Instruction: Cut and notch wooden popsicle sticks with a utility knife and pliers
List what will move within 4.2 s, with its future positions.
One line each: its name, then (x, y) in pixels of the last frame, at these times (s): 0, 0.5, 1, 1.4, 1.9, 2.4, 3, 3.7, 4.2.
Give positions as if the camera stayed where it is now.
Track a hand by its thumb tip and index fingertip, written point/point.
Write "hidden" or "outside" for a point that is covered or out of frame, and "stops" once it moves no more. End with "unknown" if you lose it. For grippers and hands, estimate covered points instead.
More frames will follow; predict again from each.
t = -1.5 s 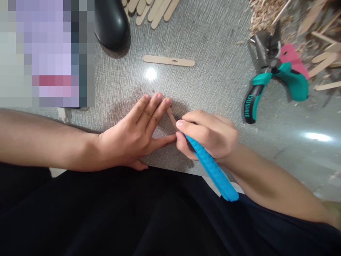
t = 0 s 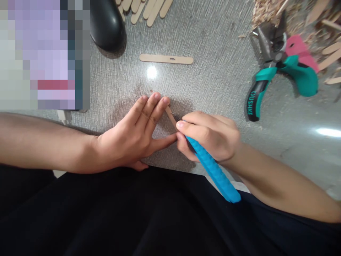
left hand: (153, 157)/(184, 126) (154, 157)/(183, 124) (151, 158)/(185, 128) (152, 156)/(181, 125) (153, 157)/(180, 124) (153, 159)/(182, 126) (150, 158)/(179, 126) stops

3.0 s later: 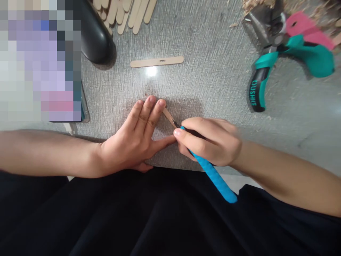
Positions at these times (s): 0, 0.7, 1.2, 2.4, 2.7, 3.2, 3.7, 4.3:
left hand: (155, 158)/(179, 125) (155, 160)/(178, 127) (155, 161)/(177, 126) (156, 154)/(178, 122) (159, 153)/(177, 122) (160, 153)/(181, 124) (159, 154)/(181, 124) (164, 153)/(188, 126)
right hand: (182, 132)/(175, 133) (178, 136)/(171, 133) (180, 135)/(171, 130) (184, 137)/(172, 133) (184, 139)/(171, 135) (186, 139)/(172, 135) (185, 140)/(173, 136) (188, 140)/(176, 137)

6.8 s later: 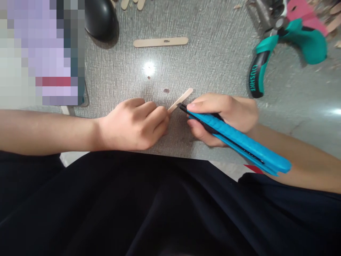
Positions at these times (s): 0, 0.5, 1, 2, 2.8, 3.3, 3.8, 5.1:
left hand: (166, 122)/(157, 121) (165, 124)/(156, 123) (164, 126)/(155, 125) (166, 121)/(155, 125) (169, 125)/(154, 125) (163, 121)/(155, 125) (164, 124)/(157, 123) (161, 122)/(152, 128)
right hand: (187, 121)/(181, 113) (184, 122)/(180, 110) (185, 121)/(178, 117) (187, 120)/(175, 110) (187, 119)/(176, 118) (185, 119)/(175, 119) (183, 126)/(186, 119) (182, 123)/(176, 125)

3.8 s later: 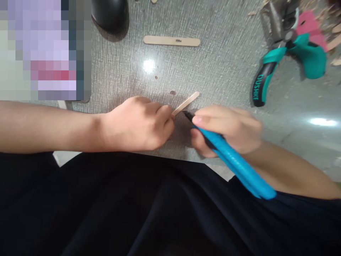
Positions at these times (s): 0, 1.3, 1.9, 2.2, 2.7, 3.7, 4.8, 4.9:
wooden popsicle stick: (181, 107) (180, 108) (180, 109) (180, 108) (180, 109) (176, 117) stops
left hand: (167, 126)/(159, 124) (165, 124)/(154, 129) (167, 126)/(154, 128) (168, 123)/(154, 128) (166, 123)/(152, 129) (174, 133)/(192, 107) (171, 140)/(196, 106) (172, 140)/(195, 107)
right hand: (187, 129)/(191, 122) (186, 126)/(181, 128) (186, 129)/(181, 130) (186, 130)/(180, 129) (186, 131)/(180, 130) (183, 136)/(178, 139) (185, 134)/(181, 141) (186, 137)/(182, 143)

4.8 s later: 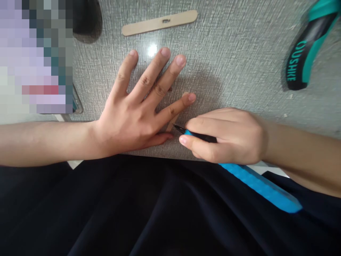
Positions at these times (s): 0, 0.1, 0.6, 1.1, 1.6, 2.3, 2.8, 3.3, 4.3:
wooden popsicle stick: (176, 114) (176, 115) (174, 115) (170, 113) (165, 124) (168, 116) (167, 117) (168, 119) (167, 121)
left hand: (174, 141)/(199, 101) (174, 140)/(198, 102) (176, 139)/(189, 101) (158, 102)/(150, 106) (151, 114)/(153, 117) (158, 110)/(147, 114) (157, 112)/(148, 115) (159, 114)/(149, 115) (155, 119)/(145, 124)
right hand: (188, 135)/(185, 142) (189, 137)/(185, 144) (191, 135)/(185, 141) (209, 125)/(203, 120) (194, 143)/(182, 146) (187, 147)/(173, 138) (194, 145)/(172, 135) (195, 148)/(170, 140) (189, 147)/(169, 144)

